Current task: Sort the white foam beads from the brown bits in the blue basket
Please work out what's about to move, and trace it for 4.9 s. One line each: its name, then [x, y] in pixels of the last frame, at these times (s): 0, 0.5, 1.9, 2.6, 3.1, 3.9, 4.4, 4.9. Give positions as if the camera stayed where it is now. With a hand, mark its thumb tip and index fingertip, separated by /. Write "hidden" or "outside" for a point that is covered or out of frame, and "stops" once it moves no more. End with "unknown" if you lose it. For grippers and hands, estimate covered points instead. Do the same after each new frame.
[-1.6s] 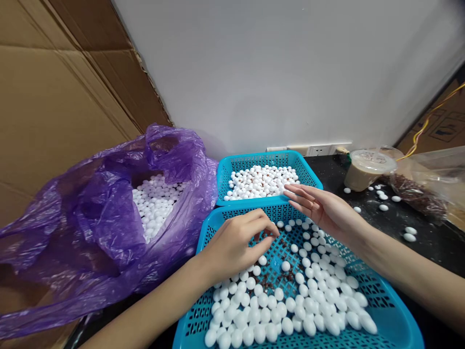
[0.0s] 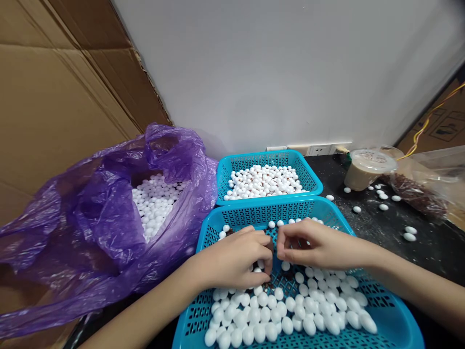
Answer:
white foam bead: [279, 294] [279, 294] [280, 280] [276, 239] [281, 216] [285, 235] hidden hidden
small brown bit: hidden hidden hidden [282, 255] [282, 250] [278, 239] stops
left hand: [269, 279]/[268, 280] [271, 302]/[275, 303] [276, 277]/[280, 283] [280, 256]/[278, 261] [277, 252]/[276, 257] [273, 242]/[272, 246] stops
right hand: [286, 256]/[285, 262] [295, 299]/[280, 296] [291, 285]/[282, 279] [281, 251]/[274, 241] [284, 224]/[280, 214] [286, 241]/[280, 240] [287, 239]/[287, 243] [286, 227]/[287, 232]

